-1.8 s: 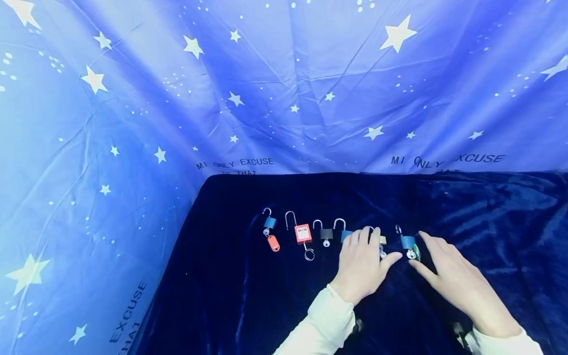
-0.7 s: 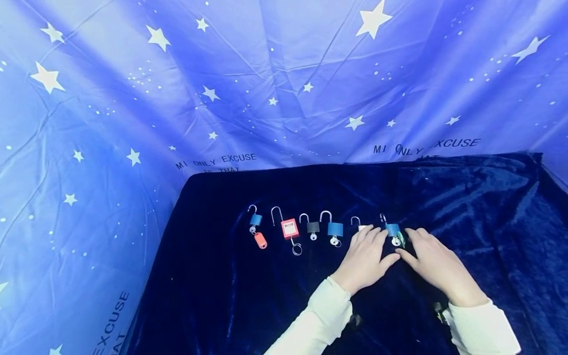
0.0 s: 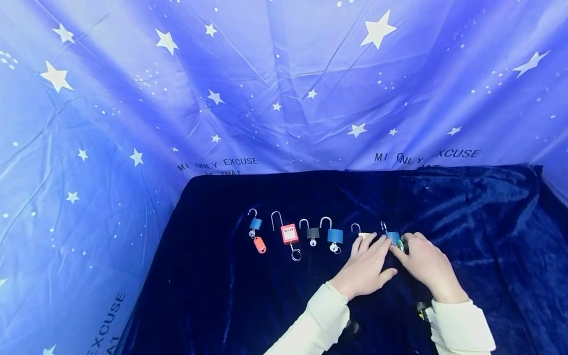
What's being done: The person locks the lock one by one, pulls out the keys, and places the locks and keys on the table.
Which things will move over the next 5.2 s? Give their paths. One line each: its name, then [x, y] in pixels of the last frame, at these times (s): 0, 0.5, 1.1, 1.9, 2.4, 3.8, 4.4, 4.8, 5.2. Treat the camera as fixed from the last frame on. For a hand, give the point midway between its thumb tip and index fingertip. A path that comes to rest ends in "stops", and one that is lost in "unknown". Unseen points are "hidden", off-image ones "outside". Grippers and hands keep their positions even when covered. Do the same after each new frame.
blue padlock with silver shackle: [392, 238] [392, 238] [392, 240] [387, 227] [378, 232] [368, 236] [371, 235] [370, 234] [370, 228]
key with green tag: [401, 246] [405, 248] [402, 264] [393, 250] [384, 251] [381, 247] [381, 248] [382, 247] [383, 243]
left hand: [402, 254] [401, 255] [400, 254] [377, 228] [368, 221] [370, 224] [370, 223] [372, 227] [372, 222]
right hand: [403, 244] [407, 250] [405, 250] [401, 235] [392, 239] [388, 237] [389, 238] [388, 236] [389, 232]

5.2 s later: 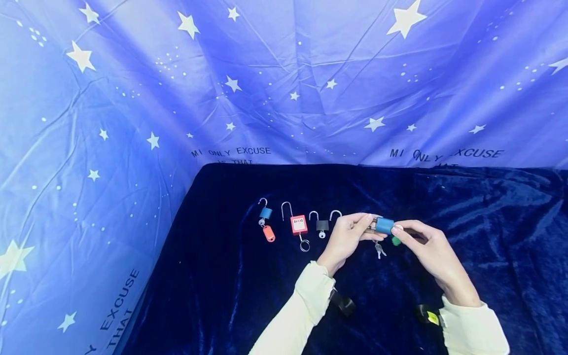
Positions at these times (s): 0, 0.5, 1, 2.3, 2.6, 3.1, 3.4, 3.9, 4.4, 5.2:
blue padlock with silver shackle: [383, 225] [386, 224] [387, 226] [384, 223] [382, 224] [376, 222] [370, 219] [372, 218] [378, 214] [389, 216]
key with green tag: [396, 240] [393, 241] [391, 241] [394, 241] [391, 243] [385, 242] [389, 242] [390, 244] [385, 245] [398, 251]
left hand: [386, 218] [386, 218] [387, 220] [387, 216] [385, 216] [379, 214] [374, 212] [374, 213] [381, 216] [397, 218]
right hand: [402, 230] [406, 225] [406, 226] [402, 223] [399, 223] [396, 224] [397, 225] [395, 227] [393, 236] [403, 242]

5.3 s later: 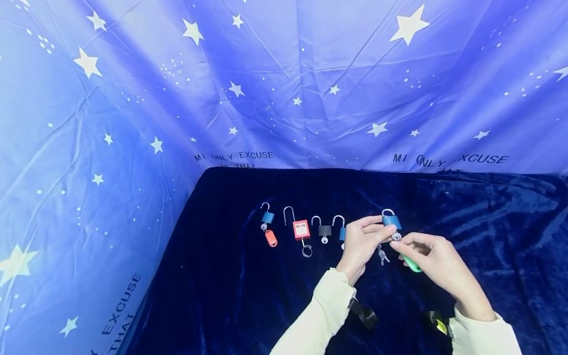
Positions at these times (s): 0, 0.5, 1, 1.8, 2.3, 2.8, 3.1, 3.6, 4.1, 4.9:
blue padlock with silver shackle: [391, 222] [392, 221] [393, 220] [387, 214] [389, 218] [401, 223] [404, 226] [408, 231] [412, 232] [415, 236]
key with green tag: [408, 259] [418, 244] [419, 245] [424, 248] [436, 248] [442, 255] [441, 256] [421, 258] [419, 264] [441, 281]
left hand: [399, 223] [400, 224] [401, 222] [397, 217] [397, 221] [410, 225] [415, 229] [419, 234] [423, 235] [427, 245]
right hand: [405, 248] [411, 245] [410, 244] [416, 248] [429, 249] [440, 259] [440, 259] [433, 266] [434, 271] [442, 274]

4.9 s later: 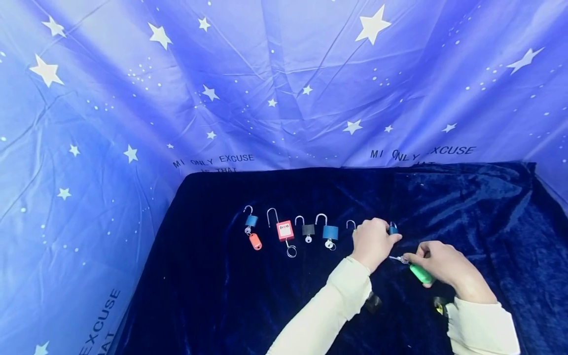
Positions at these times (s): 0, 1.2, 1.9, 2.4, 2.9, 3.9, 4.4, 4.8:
small brass padlock: hidden [358, 234] [358, 233] [359, 232] [363, 230] [362, 223] stops
bunch of small silver keys: [363, 251] [363, 251] [361, 252] [361, 252] [360, 248] [363, 233] stops
left hand: [405, 237] [359, 228] [362, 233] [367, 238] [368, 235] [358, 220] [361, 222] [362, 225]
right hand: [420, 263] [388, 232] [370, 238] [367, 237] [373, 231] [375, 224] stops

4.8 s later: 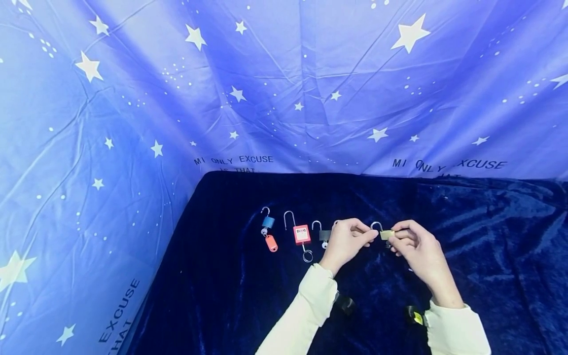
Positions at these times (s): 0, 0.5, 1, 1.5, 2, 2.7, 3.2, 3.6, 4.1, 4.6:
left hand: [383, 234] [383, 235] [385, 236] [387, 234] [383, 227] [380, 222] [382, 225] [379, 225] stops
right hand: [399, 236] [397, 237] [393, 238] [387, 237] [390, 233] stops

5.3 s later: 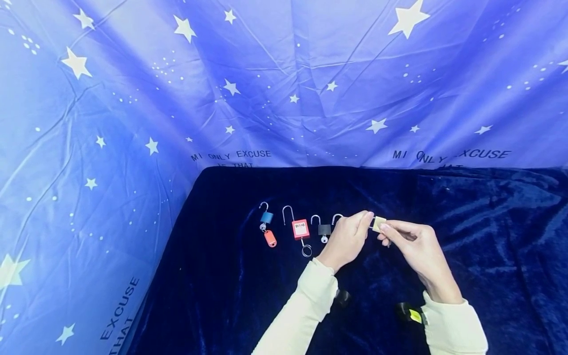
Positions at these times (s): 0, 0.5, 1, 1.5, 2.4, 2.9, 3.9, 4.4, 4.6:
small brass padlock: [378, 224] [380, 225] [376, 223] [377, 226] [376, 230] [371, 231] [371, 233] [377, 228] [380, 225]
left hand: [378, 224] [379, 225] [375, 224] [378, 226] [374, 229] [371, 226] [376, 219] [371, 209] [367, 219]
right hand: [390, 227] [391, 227] [386, 226] [387, 228] [387, 230] [383, 232] [380, 235] [388, 229] [391, 227]

